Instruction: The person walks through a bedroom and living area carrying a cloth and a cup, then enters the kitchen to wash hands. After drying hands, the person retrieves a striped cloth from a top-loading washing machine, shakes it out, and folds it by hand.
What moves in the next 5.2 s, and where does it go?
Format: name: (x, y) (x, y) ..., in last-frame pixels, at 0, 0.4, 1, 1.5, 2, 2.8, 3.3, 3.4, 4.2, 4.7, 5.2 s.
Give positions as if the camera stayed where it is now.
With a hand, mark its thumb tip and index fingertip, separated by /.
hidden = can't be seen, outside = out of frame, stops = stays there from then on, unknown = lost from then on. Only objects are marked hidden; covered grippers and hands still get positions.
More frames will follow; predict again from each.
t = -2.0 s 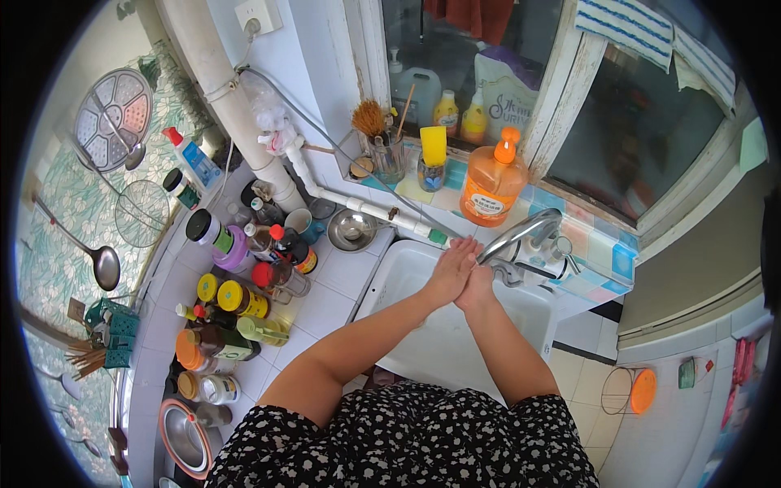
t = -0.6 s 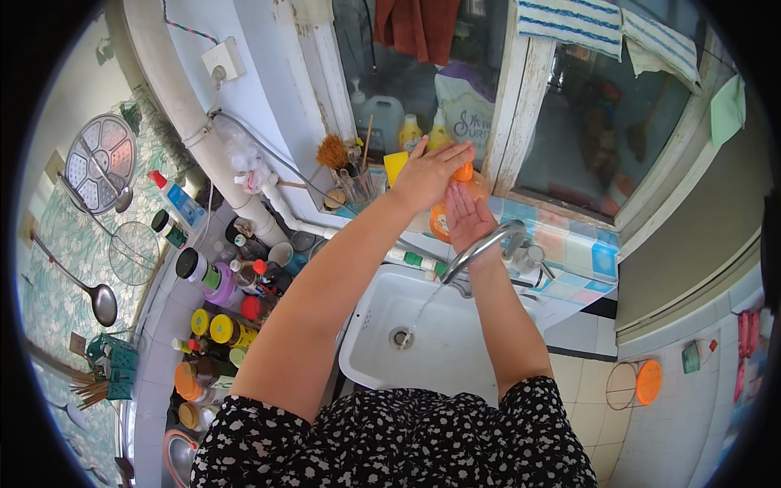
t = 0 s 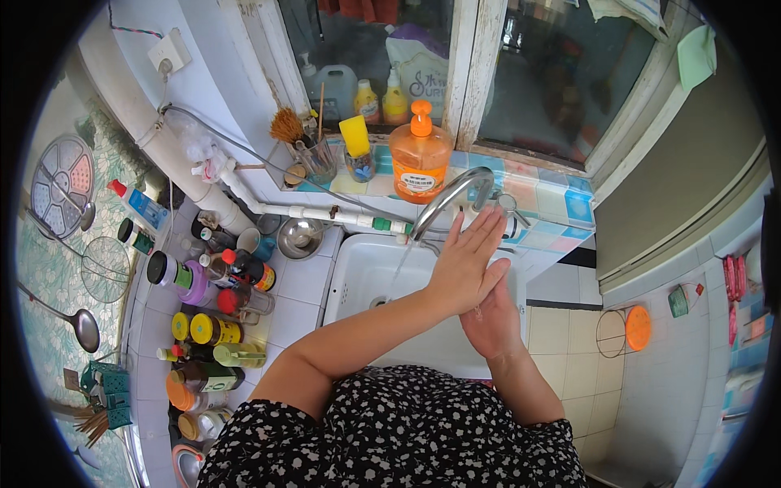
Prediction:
left hand: (499, 262)/(503, 221) (545, 276)/(546, 226) (526, 265)/(540, 257) (496, 201)/(509, 178) (528, 249)/(541, 233) (491, 275)/(472, 290) (422, 256)/(434, 256) (396, 237)/(410, 244) (409, 249)/(410, 249) (415, 260)/(416, 254) (412, 263)/(418, 254)
right hand: (505, 267)/(469, 252) (551, 260)/(510, 232) (553, 213)/(529, 224) (525, 232)/(513, 180) (527, 203)/(511, 203) (437, 292)/(437, 276) (427, 244)/(420, 240) (407, 247)/(399, 244) (412, 245)/(402, 255) (404, 237)/(400, 250) (395, 245)/(393, 249)

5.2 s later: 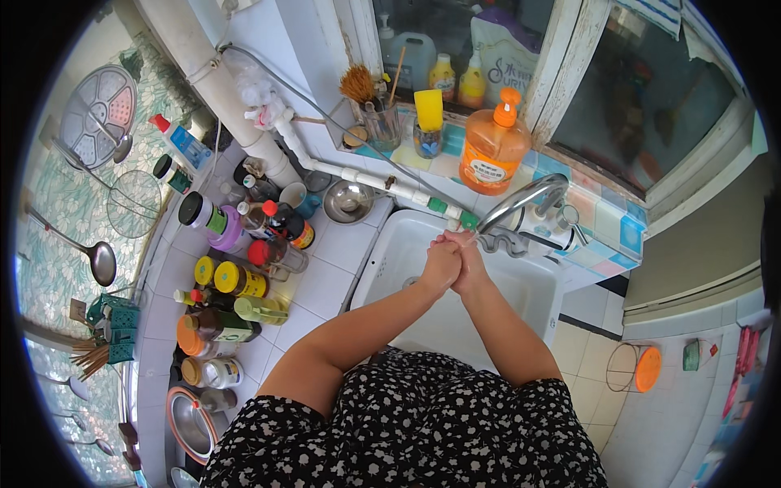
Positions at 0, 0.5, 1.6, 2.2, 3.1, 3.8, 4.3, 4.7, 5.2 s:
left hand: (462, 253)/(469, 245) (467, 241)/(465, 240) (448, 242)/(471, 244) (430, 228)/(454, 220) (466, 220)/(472, 220) (441, 234)/(447, 230) (431, 246)/(454, 243) (438, 241)/(457, 242) (457, 245)/(461, 245)
right hand: (448, 231)/(445, 234) (472, 234)/(458, 234) (460, 211)/(439, 210) (422, 247)/(436, 233) (457, 239)/(441, 240) (448, 228)/(437, 225) (434, 231)/(432, 222) (450, 230)/(451, 226) (461, 231)/(452, 238)

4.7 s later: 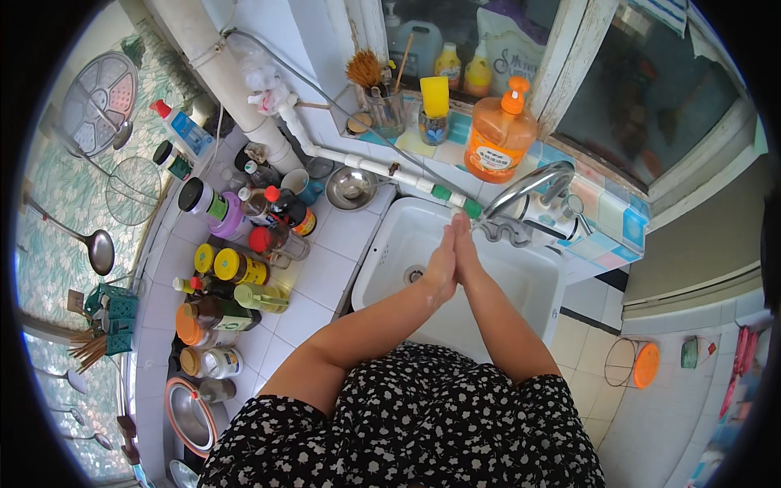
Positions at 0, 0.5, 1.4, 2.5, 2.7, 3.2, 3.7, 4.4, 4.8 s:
chrome faucet lever handle: (582, 220) (582, 220) (582, 220) (578, 215) (574, 215) (572, 217) (565, 216) stops
left hand: (442, 228)/(461, 230) (461, 232)/(465, 233) (442, 201)/(456, 196) (449, 223)/(469, 227) (445, 221)/(464, 226) (448, 222)/(467, 226) (460, 221)/(468, 232) (492, 244)/(492, 252) (494, 261)/(479, 281)
right hand: (454, 217)/(454, 215) (465, 218)/(455, 226) (461, 212)/(444, 214) (574, 223)/(580, 223) (570, 220)/(575, 227) (563, 223)/(572, 225) (491, 236)/(474, 235) (490, 231)/(483, 241) (527, 257)/(502, 247)

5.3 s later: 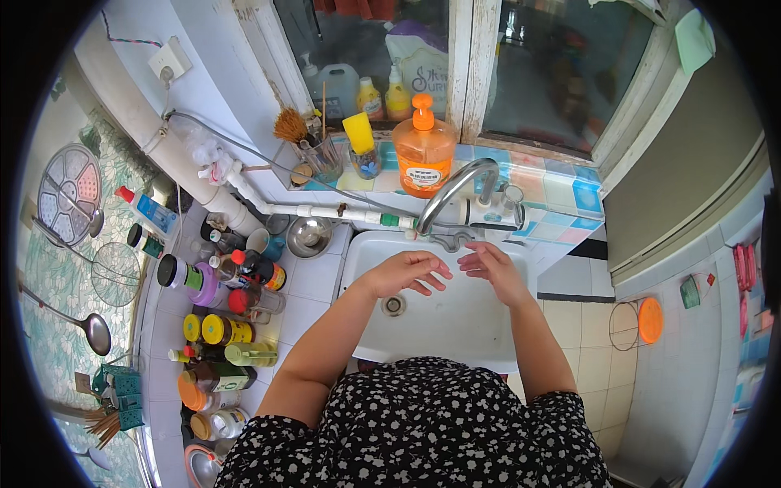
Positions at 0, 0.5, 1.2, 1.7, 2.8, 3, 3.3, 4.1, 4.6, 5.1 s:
left hand: (434, 274)/(439, 280) (437, 296)/(436, 288) (483, 336)/(504, 308) (620, 373)/(615, 367) (673, 240)/(674, 241) (664, 198)/(662, 199) (648, 163)/(647, 163) (565, 76)/(564, 75) (525, 36)/(512, 27) (459, 38)/(452, 34)
right hand: (478, 252)/(469, 248) (499, 235)/(517, 213) (488, 335)/(485, 323) (642, 396)/(645, 392) (683, 251)/(681, 250) (682, 209)/(680, 216) (662, 166)/(661, 171) (572, 88)/(566, 87) (505, 27)/(495, 31) (466, 23)/(457, 26)

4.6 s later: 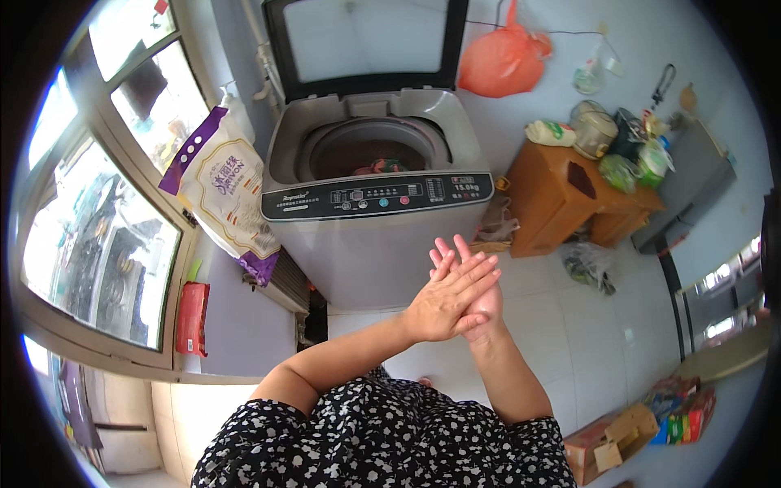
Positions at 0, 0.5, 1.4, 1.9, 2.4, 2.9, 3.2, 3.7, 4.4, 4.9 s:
pink, orange and green striped cloth: (383, 167) (383, 167) (378, 210) (378, 211) (373, 102) (340, 64) (251, 198) (226, 211) (311, 82) (369, 112)
left hand: (482, 317)/(492, 273) (397, 185)/(400, 170) (405, 218)/(402, 218) (427, 230)/(421, 235) (339, 44)/(346, 48) outside (94, 73)/(81, 75) unknown
right hand: (486, 257)/(453, 239) (448, 177)/(439, 170) (423, 154)/(422, 155) (425, 150)/(428, 150) (420, 139)/(417, 127) (398, 132)/(401, 101) (343, 149)/(319, 129) (357, 120)/(355, 122) outside (547, 52)/(546, 62)

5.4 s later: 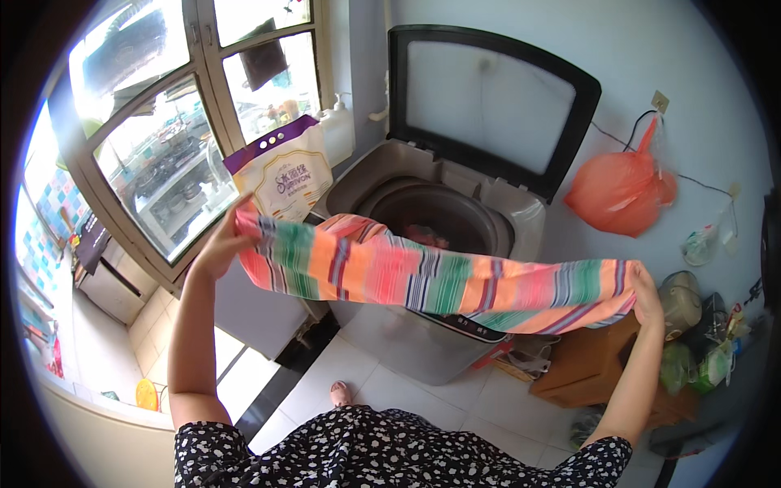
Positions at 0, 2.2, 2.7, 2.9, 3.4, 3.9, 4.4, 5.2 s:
pink, orange and green striped cloth: (427, 278) (210, 256) (241, 303) (217, 327) (191, 256) (387, 209) (455, 240) (551, 483)
left hand: (255, 240)/(252, 196) (120, 245)/(118, 212) (180, 304)/(175, 278) (130, 314)/(127, 295) (113, 218)/(123, 193) (290, 256)/(283, 156) (432, 185)/(435, 162) (493, 368)/(547, 299)
right hand: (633, 263)/(623, 258) (283, 24)/(292, 36) (368, 282)/(344, 210) (358, 298)/(347, 271) (239, 253)/(238, 179) (407, 164)/(417, 139) (425, 277)/(429, 243) unknown

